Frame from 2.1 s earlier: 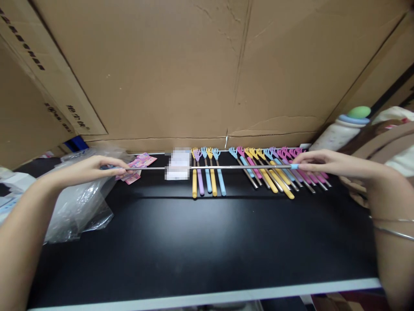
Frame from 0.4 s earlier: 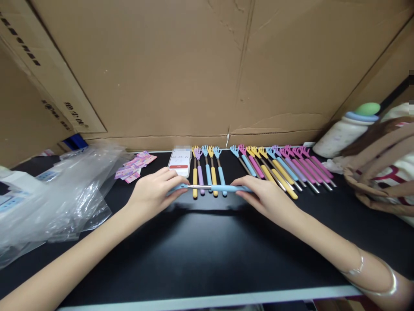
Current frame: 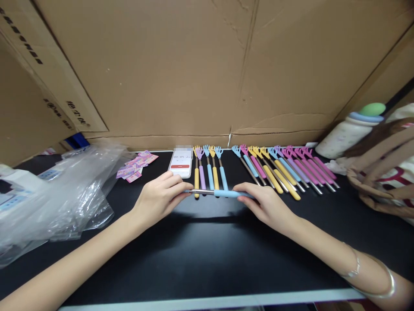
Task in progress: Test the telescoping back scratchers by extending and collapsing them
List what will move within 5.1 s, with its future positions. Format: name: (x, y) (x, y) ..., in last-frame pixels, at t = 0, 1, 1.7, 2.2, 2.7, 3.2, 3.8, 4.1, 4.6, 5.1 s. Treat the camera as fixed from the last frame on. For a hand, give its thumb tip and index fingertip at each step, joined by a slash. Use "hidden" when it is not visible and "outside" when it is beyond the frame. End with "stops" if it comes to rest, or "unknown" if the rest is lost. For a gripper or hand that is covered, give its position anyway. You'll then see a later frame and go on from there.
blue telescoping back scratcher: (217, 193) (231, 169) (238, 176) (239, 179) (238, 180) (238, 180) (238, 180) (238, 180) (239, 180) (235, 171)
left hand: (187, 192)/(191, 189) (177, 179)/(181, 174) (193, 203)/(199, 203) stops
right hand: (240, 197)/(234, 194) (243, 185)/(244, 184) (246, 187)/(242, 178) (242, 193)/(238, 191) (242, 194)/(239, 194) (243, 193)/(238, 192) (243, 193)/(239, 192) (243, 193)/(238, 192) (239, 197)/(242, 194) (249, 190)/(247, 188)

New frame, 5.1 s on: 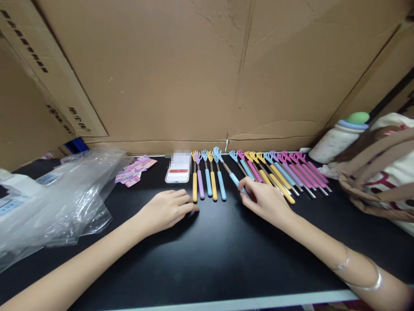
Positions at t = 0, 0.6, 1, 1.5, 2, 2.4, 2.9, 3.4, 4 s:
blue telescoping back scratcher: (232, 175) (207, 207) (215, 211) (218, 195) (215, 180) (216, 170) (215, 167) (214, 167) (216, 185)
left hand: (189, 208)/(196, 208) (187, 199)/(194, 196) (199, 211)/(198, 207) (188, 199)/(186, 195) (142, 182)/(136, 181) (124, 174)/(116, 175) (114, 172)/(107, 170) (109, 170)/(112, 166) (152, 189)/(154, 184)
right hand: (245, 194)/(243, 191) (233, 217)/(236, 219) (226, 211)/(215, 204) (243, 196)/(242, 193) (281, 178)/(279, 174) (303, 169)/(301, 164) (315, 166)/(312, 160) (313, 170)/(311, 165) (279, 187)/(271, 180)

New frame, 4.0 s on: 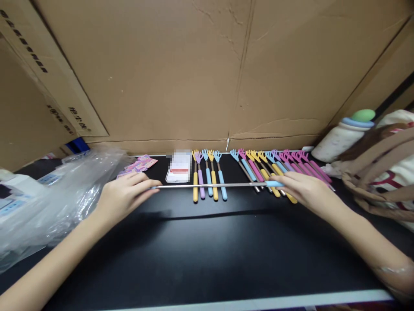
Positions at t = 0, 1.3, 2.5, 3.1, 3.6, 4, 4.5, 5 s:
blue telescoping back scratcher: (217, 185) (216, 199) (217, 175) (218, 177) (221, 179) (225, 195) (229, 206) (225, 201)
left hand: (153, 189)/(155, 184) (183, 199)/(178, 199) (118, 182)/(116, 177) (121, 184)/(124, 178) (128, 183)/(133, 178) (166, 197)/(167, 195) (207, 206)/(203, 203) (204, 202)/(201, 199)
right hand: (281, 187)/(273, 179) (238, 198)/(242, 198) (308, 177)/(305, 173) (305, 180)/(302, 176) (297, 182)/(291, 178) (262, 198)/(258, 195) (222, 207)/(227, 205) (223, 203)/(223, 201)

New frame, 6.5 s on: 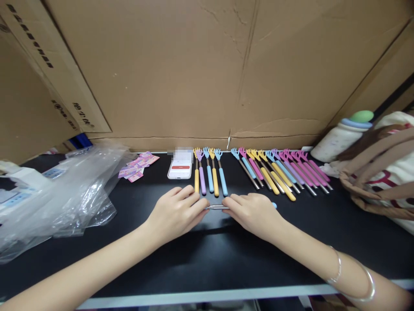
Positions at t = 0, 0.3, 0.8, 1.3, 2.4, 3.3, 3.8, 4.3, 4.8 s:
blue telescoping back scratcher: (226, 207) (222, 201) (222, 177) (223, 172) (221, 179) (226, 192) (225, 196) (225, 188) (226, 196)
left hand: (206, 208)/(202, 207) (190, 200)/(188, 197) (133, 176)/(128, 175) (116, 173)/(112, 169) (132, 182)/(132, 176) (189, 190)/(183, 193) (206, 195)/(201, 198) (198, 188)/(198, 181) (195, 197)/(193, 196)
right hand: (224, 207)/(229, 208) (231, 200)/(239, 202) (295, 181)/(303, 180) (315, 177)/(320, 176) (294, 182)/(299, 180) (247, 193)/(251, 194) (223, 199)/(227, 196) (233, 192)/(229, 188) (229, 199)/(227, 197)

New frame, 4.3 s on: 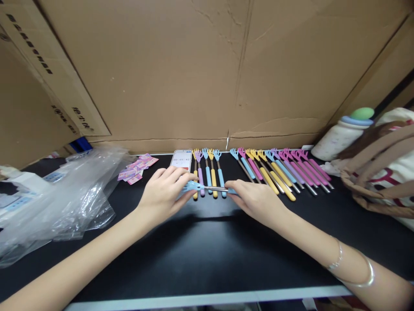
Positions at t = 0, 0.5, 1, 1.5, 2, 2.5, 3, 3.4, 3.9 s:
blue telescoping back scratcher: (223, 189) (224, 197) (222, 200) (223, 206) (218, 179) (223, 169) (223, 166) (221, 170) (218, 174)
left hand: (196, 190)/(196, 182) (193, 198)/(192, 198) (196, 200)/(192, 196) (199, 204)/(196, 202) (162, 181)/(158, 179) (124, 172)/(121, 171) (112, 168)/(110, 167) (114, 173)/(114, 170) (117, 178)/(119, 175)
right hand: (231, 193)/(228, 189) (228, 200)/(226, 198) (225, 202)/(223, 198) (220, 207)/(222, 203) (259, 181)/(266, 181) (322, 167)/(321, 166) (328, 166)/(328, 166) (324, 174)/(325, 173) (321, 177)/(320, 172)

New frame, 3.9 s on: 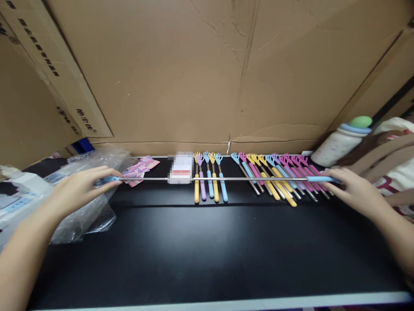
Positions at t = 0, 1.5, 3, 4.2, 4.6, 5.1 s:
blue telescoping back scratcher: (220, 179) (221, 187) (223, 197) (224, 189) (225, 176) (225, 169)
left hand: (118, 180)/(121, 178) (159, 190)/(164, 185) (197, 199)/(202, 194) (179, 192)/(171, 187) (145, 179)/(137, 172) (112, 170)/(107, 163)
right hand: (321, 183)/(320, 179) (281, 189)/(272, 182) (230, 201)/(233, 195) (249, 191)/(256, 192) (288, 179)/(291, 176) (330, 165)/(331, 168)

